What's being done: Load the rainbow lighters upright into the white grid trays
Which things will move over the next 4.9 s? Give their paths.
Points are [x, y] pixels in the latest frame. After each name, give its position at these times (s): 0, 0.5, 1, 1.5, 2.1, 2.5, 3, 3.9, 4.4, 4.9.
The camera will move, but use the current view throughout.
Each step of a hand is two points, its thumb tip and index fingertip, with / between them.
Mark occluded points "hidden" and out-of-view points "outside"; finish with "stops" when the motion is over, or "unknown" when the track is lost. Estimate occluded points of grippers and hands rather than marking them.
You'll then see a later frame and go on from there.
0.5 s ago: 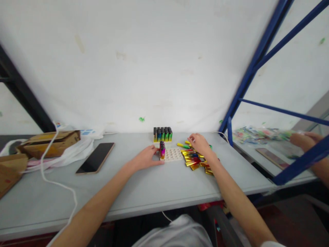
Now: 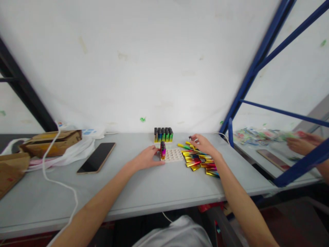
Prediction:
silver and gold lighter: [194, 140] [179, 141] [176, 145] [169, 154] [165, 156] [162, 156] stops
green and gold lighter: [184, 146] hidden hidden hidden hidden [183, 146] [180, 142] [179, 147] [177, 146] [176, 146]
right hand: [189, 142]/[190, 141] [175, 140]/[178, 147] [174, 144]/[178, 151] [166, 150]/[172, 156] [167, 153]/[170, 155] [182, 147]/[183, 146] [179, 141]/[178, 139] [177, 138]/[174, 143] [173, 144]/[177, 151] [173, 145]/[177, 152]

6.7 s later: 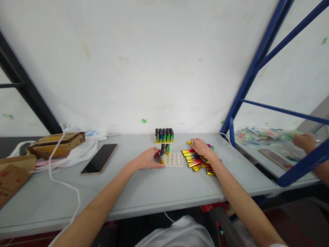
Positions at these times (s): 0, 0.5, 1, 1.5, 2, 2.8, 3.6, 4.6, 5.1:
white grid tray: [173, 160] [172, 160] [173, 157] [174, 154] [175, 153] [172, 158] stops
gold lighter: [191, 143] [189, 144] [188, 135] [187, 135] [187, 134] [173, 143] [167, 148] stops
blue and gold lighter: hidden hidden hidden hidden hidden hidden hidden [191, 137] [180, 133]
left hand: [165, 167]/[161, 157] [165, 167]/[162, 157] [166, 165]/[160, 157] [168, 161]/[162, 152] [169, 161]/[163, 153] [165, 164]/[160, 156] stops
right hand: [192, 146]/[191, 142] [189, 146]/[189, 142] [187, 136]/[184, 138] [185, 134]/[185, 137] [183, 131]/[183, 139] [172, 140]/[173, 147] [167, 148]/[171, 150] [191, 138]/[190, 136] [178, 132]/[176, 137]

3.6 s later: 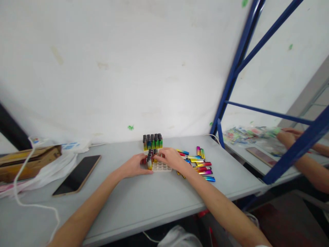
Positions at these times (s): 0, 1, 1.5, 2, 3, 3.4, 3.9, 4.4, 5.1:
blue and gold lighter: hidden [180, 141] [167, 138] [170, 150] [156, 159] stops
red and gold lighter: hidden hidden hidden hidden [181, 155] [181, 155] [179, 151] [177, 147] [168, 151]
right hand: [155, 156]/[160, 157] [180, 143]/[179, 140] [166, 138]/[164, 143] [164, 148]/[170, 155] [157, 154]/[160, 157] [157, 156]/[157, 154] [161, 152]/[164, 155] [176, 148]/[177, 147] [165, 146]/[166, 155]

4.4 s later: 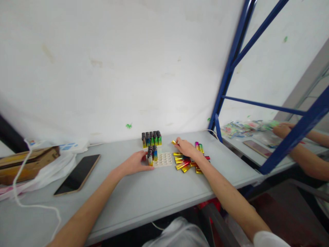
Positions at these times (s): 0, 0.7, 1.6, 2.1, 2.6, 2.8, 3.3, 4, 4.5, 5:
red and gold lighter: [176, 143] [167, 147] [165, 149] [168, 149] [161, 157] [158, 157] [155, 157] stops
orange and gold lighter: hidden hidden hidden hidden hidden hidden hidden [186, 149] [175, 144] [168, 145]
right hand: [175, 145]/[176, 144] [164, 143]/[165, 151] [160, 147]/[163, 152] [162, 147]/[167, 154] [155, 154]/[162, 160] [155, 157]/[161, 160] [153, 162]/[160, 159] [182, 153]/[182, 153] [175, 143]/[176, 142] [164, 137]/[163, 142]

